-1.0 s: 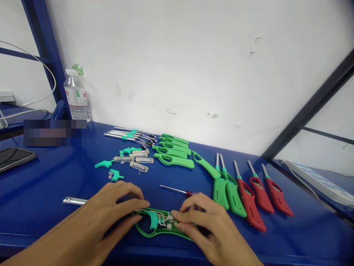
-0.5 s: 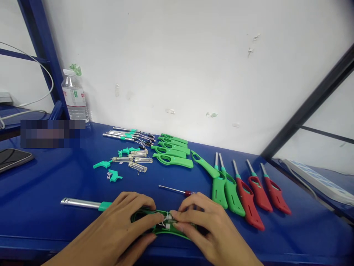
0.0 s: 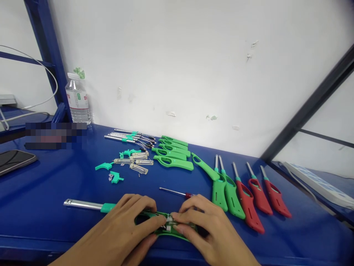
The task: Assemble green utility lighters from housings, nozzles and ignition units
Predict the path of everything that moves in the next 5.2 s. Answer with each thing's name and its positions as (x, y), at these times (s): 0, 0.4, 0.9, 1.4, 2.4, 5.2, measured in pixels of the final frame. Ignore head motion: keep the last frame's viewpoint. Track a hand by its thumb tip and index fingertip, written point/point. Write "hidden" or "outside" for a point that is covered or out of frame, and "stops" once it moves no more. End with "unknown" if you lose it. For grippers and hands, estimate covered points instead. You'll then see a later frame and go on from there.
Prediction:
green utility lighter: (158, 224) (159, 224) (153, 224) (144, 222) (148, 222) (155, 221)
green housing cover half: (206, 168) (206, 168) (208, 164) (167, 224) (164, 224) (175, 224)
left hand: (147, 227)/(172, 219) (143, 215)/(147, 217) (124, 205)/(129, 200) (128, 211)/(143, 193) (126, 206)/(140, 214) (132, 219)/(153, 210)
right hand: (176, 226)/(166, 223) (201, 179)/(196, 173) (208, 164)/(207, 157) (177, 234)/(170, 212) (171, 236)/(163, 215) unknown

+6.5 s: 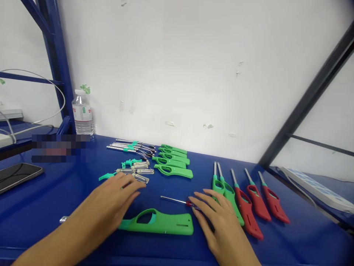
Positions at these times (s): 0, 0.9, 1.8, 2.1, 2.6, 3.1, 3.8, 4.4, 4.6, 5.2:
small screwdriver with red and purple handle: (183, 202) (194, 198) (198, 199) (199, 200) (200, 204) (202, 203) (203, 203) (204, 203) (205, 204) (208, 207)
tiny screw: hidden hidden hidden hidden (169, 193) (174, 197) (177, 198) (177, 198) (177, 199) (179, 209)
left hand: (135, 192)/(144, 190) (136, 179)/(137, 186) (132, 178)/(132, 186) (142, 179)/(141, 184) (170, 189)/(170, 192) (180, 192)/(174, 197) (183, 193)/(178, 198) (181, 196)/(179, 198) (180, 197)/(179, 198) (174, 205)/(185, 200)
right hand: (200, 208)/(189, 199) (208, 205)/(202, 199) (213, 205)/(207, 199) (215, 204)/(209, 199) (218, 204)/(213, 202) (216, 206)/(215, 201) (218, 206)/(216, 203) (220, 206)/(218, 203) (221, 206)/(218, 204) (225, 205)/(223, 201)

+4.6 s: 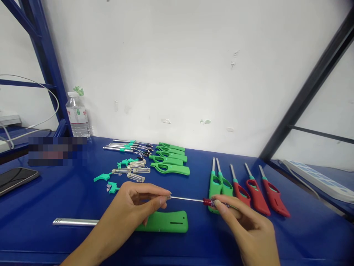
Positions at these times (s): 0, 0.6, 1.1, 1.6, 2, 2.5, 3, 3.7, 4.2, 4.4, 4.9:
green utility lighter: (150, 223) (150, 223) (159, 221) (128, 221) (130, 221) (125, 221) (121, 224) stops
green housing cover half: (159, 222) (159, 222) (163, 220) (169, 217) (172, 221) (170, 228) (168, 227) stops
small screwdriver with red and purple handle: (199, 201) (202, 205) (206, 206) (193, 199) (193, 198) (188, 197) (188, 200) (188, 198) (188, 198) (189, 198) (187, 200)
tiny screw: (169, 197) (171, 207) (182, 215) (186, 214) hidden hidden hidden hidden hidden hidden hidden
left hand: (171, 195)/(172, 196) (166, 203)/(177, 198) (173, 215)/(188, 194) (181, 216)/(189, 204) (181, 218)/(190, 211) (174, 231)/(185, 221) (171, 228)/(184, 220) (171, 228)/(184, 216) (171, 228)/(184, 219) (172, 228)/(184, 219) (171, 228)/(186, 217)
right hand: (215, 203)/(213, 200) (218, 202)/(217, 197) (217, 197)/(225, 185) (196, 191)/(191, 176) (196, 188)/(190, 171) (187, 190)/(182, 176) (191, 189)/(185, 174) (188, 190)/(184, 173) (186, 188)/(184, 177) (194, 185)/(187, 170) (188, 188)/(181, 176)

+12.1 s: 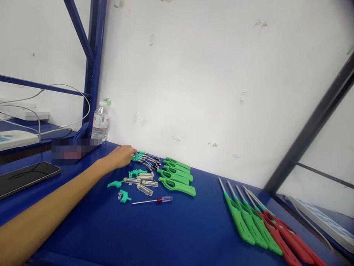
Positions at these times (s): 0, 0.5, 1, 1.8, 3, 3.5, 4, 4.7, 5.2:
metal nozzle with wires: (136, 159) (136, 159) (136, 158) (136, 158) (138, 211) (140, 219) (140, 226) (140, 239) (141, 242)
green housing base half: (178, 189) (178, 189) (178, 190) (181, 193) (174, 238) (172, 239) (173, 237) (173, 255) (174, 259)
green housing cover half: (178, 186) (178, 186) (178, 187) (181, 191) (198, 213) stops

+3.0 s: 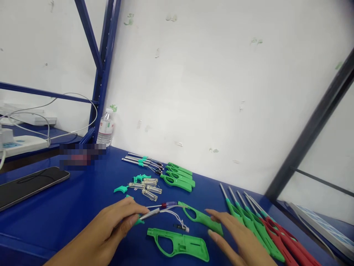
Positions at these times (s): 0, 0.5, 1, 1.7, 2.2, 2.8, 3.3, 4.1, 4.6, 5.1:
metal nozzle with wires: (145, 216) (146, 224) (146, 231) (148, 244) (148, 246) (154, 242) stops
green housing base half: (179, 244) (177, 245) (178, 243) (179, 261) (179, 263) stops
left hand: (131, 220)/(143, 209) (147, 228)/(155, 222) (141, 228)/(149, 233) (138, 237)/(151, 241) (138, 246)/(151, 249) (135, 244)/(157, 237) (131, 250)/(159, 236) (137, 255)/(160, 238) (131, 246)/(162, 239) (137, 255)/(154, 239)
right hand: (211, 233)/(204, 211) (184, 235)/(179, 233) (184, 246)/(177, 245) (189, 261)/(184, 263) (188, 264)/(180, 261) (194, 258)/(188, 255) (192, 259)/(186, 256) (191, 255)/(185, 253) stops

